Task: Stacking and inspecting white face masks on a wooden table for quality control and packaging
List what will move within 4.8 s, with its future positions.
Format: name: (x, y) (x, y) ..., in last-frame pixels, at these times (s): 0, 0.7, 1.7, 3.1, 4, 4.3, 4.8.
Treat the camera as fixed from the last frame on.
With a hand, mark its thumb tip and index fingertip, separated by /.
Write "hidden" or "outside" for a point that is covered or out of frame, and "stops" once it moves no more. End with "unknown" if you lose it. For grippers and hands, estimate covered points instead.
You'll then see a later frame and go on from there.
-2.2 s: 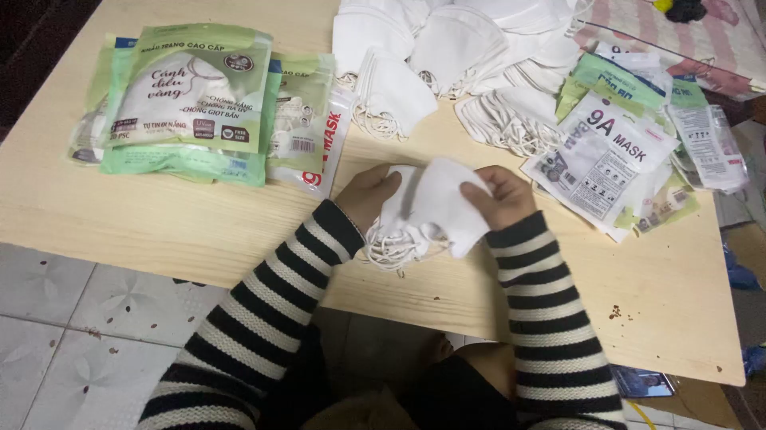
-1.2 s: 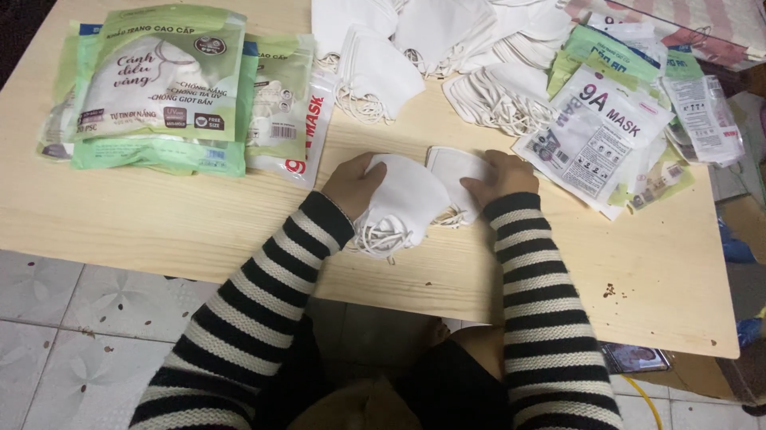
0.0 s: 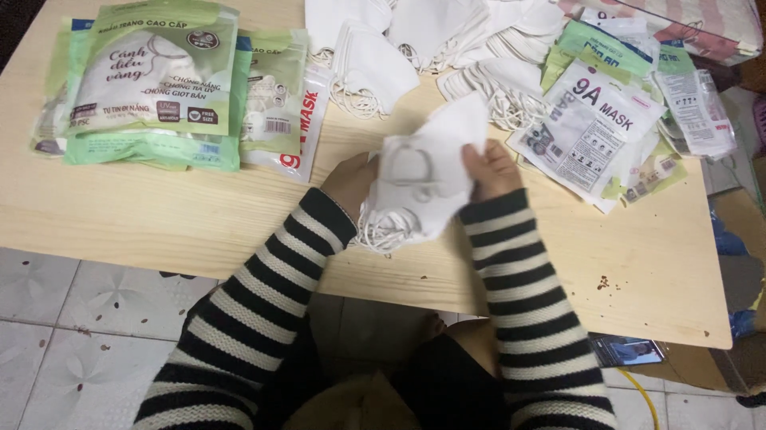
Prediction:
stack of white face masks: (393, 213) (381, 205) (390, 210) (394, 195) (348, 216) (417, 184) (425, 183)
stack of white face masks: hidden hidden (450, 172) (488, 138) (322, 108) (338, 124) (389, 179)
white face mask: hidden (448, 176) (399, 199) hidden hidden hidden hidden
left hand: (395, 149)/(392, 147) (391, 155)/(386, 155) (375, 177)/(389, 157) (374, 152)/(381, 142) (276, 105)/(283, 94) (297, 105)/(295, 98) (370, 154)/(371, 146)
right hand: (464, 143)/(468, 145) (457, 171)/(474, 151) (473, 161)/(482, 160) (497, 143)/(509, 141) (340, 220)/(345, 194) (382, 217)/(385, 200) (459, 180)/(487, 147)

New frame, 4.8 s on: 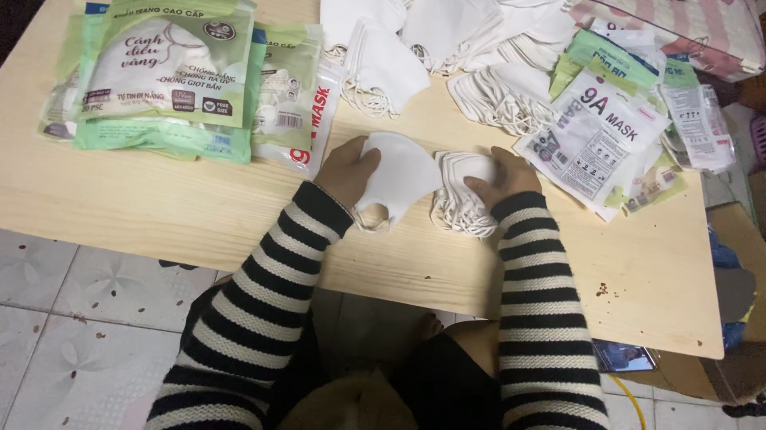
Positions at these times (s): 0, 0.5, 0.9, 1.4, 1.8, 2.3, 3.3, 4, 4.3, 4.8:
stack of white face masks: (397, 177) (400, 178) (396, 183) (404, 201) (399, 185) (393, 177) (396, 176) (395, 177) (393, 179) (402, 211)
white face mask: hidden (468, 178) (439, 211) (412, 197) hidden hidden hidden hidden hidden hidden
white face mask: hidden hidden hidden hidden (468, 173) (471, 180) (399, 173) hidden hidden hidden
white face mask: hidden hidden hidden hidden hidden hidden (467, 172) (466, 178) (447, 198) (416, 205)
left hand: (380, 151)/(381, 143) (380, 154)/(386, 139) (397, 161)/(405, 147) (401, 170)/(404, 162) (389, 158)/(381, 146) (383, 150)/(380, 136) (382, 150)/(380, 139) (381, 151)/(378, 137) (397, 154)/(389, 138) (407, 173)/(405, 152)
right hand: (465, 182)/(494, 150) (469, 178)/(481, 167) (443, 195)/(453, 177) (429, 173)/(437, 162) (464, 182)/(477, 150) (491, 161)/(490, 158) (469, 181)/(490, 144) (472, 178)/(485, 165) (448, 198)/(462, 179) (413, 185)/(425, 175)

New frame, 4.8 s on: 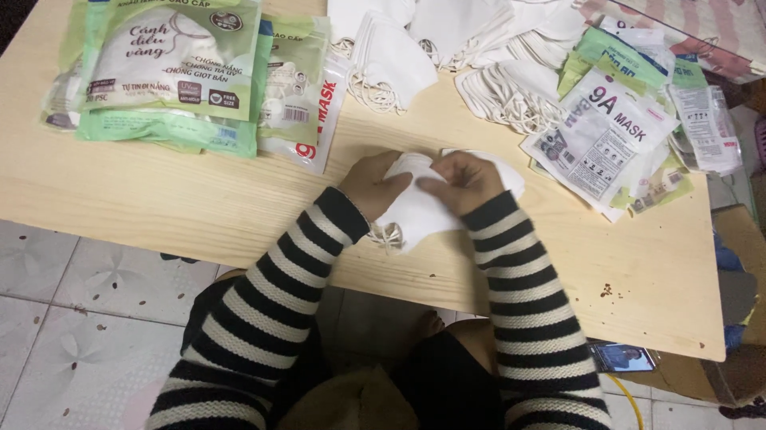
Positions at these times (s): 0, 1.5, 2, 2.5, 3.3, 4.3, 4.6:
stack of white face masks: (407, 209) (411, 200) (400, 201) (410, 194) (398, 188) (390, 208) (386, 215)
white face mask: hidden (427, 191) (444, 200) (418, 187) hidden hidden hidden
white face mask: hidden hidden hidden (471, 173) (484, 179) (436, 191) (433, 195)
left hand: (413, 170)/(411, 149) (413, 149)/(417, 167) (398, 145)/(401, 163) (392, 151)/(387, 169) (379, 161)/(398, 157) (400, 161)/(400, 173) (406, 168)/(408, 176)
right hand: (419, 182)/(431, 172) (441, 169)/(452, 162) (463, 161)/(473, 153) (470, 175)/(489, 142) (500, 165)/(517, 153) (458, 165)/(469, 157) (452, 165)/(464, 156)

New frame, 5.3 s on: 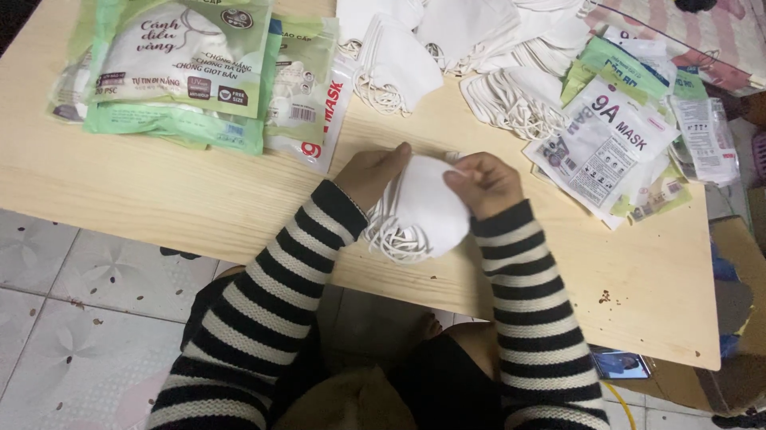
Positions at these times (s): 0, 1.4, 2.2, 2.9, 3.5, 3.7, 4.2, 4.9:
stack of white face masks: (397, 209) (401, 190) (402, 208) (405, 189) (403, 186) (403, 186) (400, 185) (408, 198)
white face mask: (431, 205) (410, 180) hidden hidden hidden hidden hidden hidden
white face mask: hidden (489, 176) (422, 204) (415, 183) hidden hidden hidden hidden
white face mask: hidden hidden hidden (472, 187) (472, 187) (472, 187) (473, 184) (415, 191)
left hand: (405, 151)/(406, 164) (387, 149)/(389, 139) (415, 167)/(419, 165) (394, 152)/(395, 144) (390, 149)/(388, 138) (392, 149)/(388, 135) (392, 146)/(387, 134) (404, 162)/(408, 155)
right hand: (445, 167)/(452, 161) (497, 165)/(508, 163) (421, 190)/(432, 170) (474, 188)/(490, 166) (496, 173)/(504, 155) (473, 196)/(490, 175) (489, 174)/(508, 162) (435, 174)/(444, 161)

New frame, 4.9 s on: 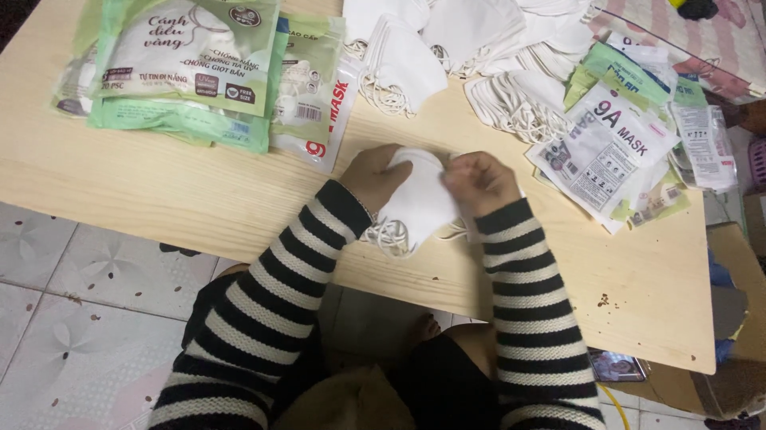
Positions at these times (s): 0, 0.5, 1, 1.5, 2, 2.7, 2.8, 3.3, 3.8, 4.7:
stack of white face masks: (413, 201) (412, 196) (402, 209) (414, 198) (406, 197) (431, 191) (429, 199) (428, 199) (421, 199) (453, 193)
stack of white face masks: hidden hidden hidden hidden hidden hidden hidden hidden (469, 174) (434, 179)
white face mask: hidden (471, 191) (433, 203) (418, 189) hidden hidden hidden hidden hidden hidden
white face mask: hidden hidden hidden (486, 191) (486, 191) (477, 185) (476, 186) (463, 189) (416, 192) hidden
left hand: (409, 164)/(414, 158) (400, 157)/(400, 143) (406, 149)/(415, 144) (401, 161)/(407, 147) (401, 160)/(408, 146) (390, 159)/(418, 150) (390, 160)/(415, 161) (413, 151)/(411, 158) (402, 162)/(399, 157) (408, 146)/(417, 152)
right hand: (440, 177)/(450, 164) (474, 193)/(485, 182) (441, 190)/(452, 171) (439, 234)/(434, 218) (452, 274)/(448, 282) (479, 194)/(507, 163) (481, 194)/(499, 175) (477, 175)/(490, 162) (484, 172)/(496, 162) (446, 169)/(454, 165)

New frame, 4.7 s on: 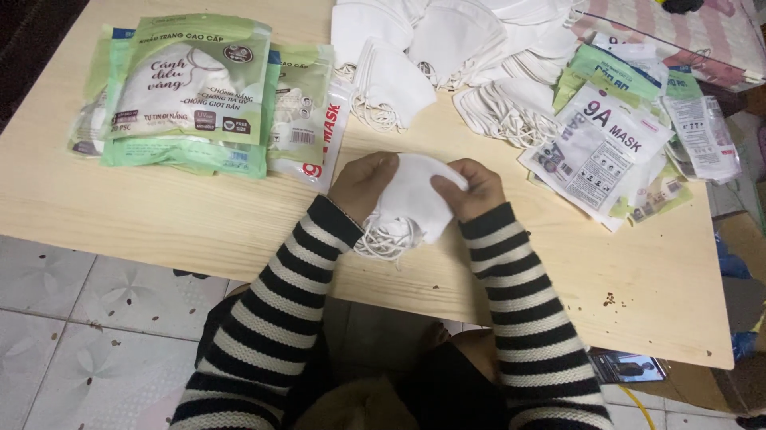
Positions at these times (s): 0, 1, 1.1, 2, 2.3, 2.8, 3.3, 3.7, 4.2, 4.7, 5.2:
stack of white face masks: (405, 209) (458, 198) (460, 171) stops
stack of white face masks: (421, 189) (391, 172) (399, 183) (397, 199) (406, 213) (406, 198) (398, 190) (399, 185) (389, 212) (409, 215) (398, 197)
white face mask: hidden hidden (472, 184) (429, 218) (423, 211) (413, 193) hidden hidden hidden hidden hidden
white face mask: hidden hidden hidden hidden hidden (469, 178) (470, 182) (460, 212) (421, 213) (419, 212) (403, 191)
left hand: (393, 159)/(403, 163) (374, 142)/(373, 134) (382, 153)/(380, 149) (401, 174)/(419, 166) (409, 182)/(424, 180) (394, 168)/(400, 161) (388, 162)/(391, 155) (390, 161)/(394, 150) (399, 170)/(414, 167) (412, 192)/(419, 170) (384, 168)/(388, 153)
right hand: (433, 179)/(441, 174) (469, 176)/(466, 171) (493, 172)/(497, 153) (433, 207)/(448, 186) (422, 197)/(438, 184) (471, 187)/(488, 166) (483, 176)/(492, 167) (478, 188)/(488, 168) (441, 191)/(450, 180) (431, 184)/(442, 182) (461, 188)/(488, 157)

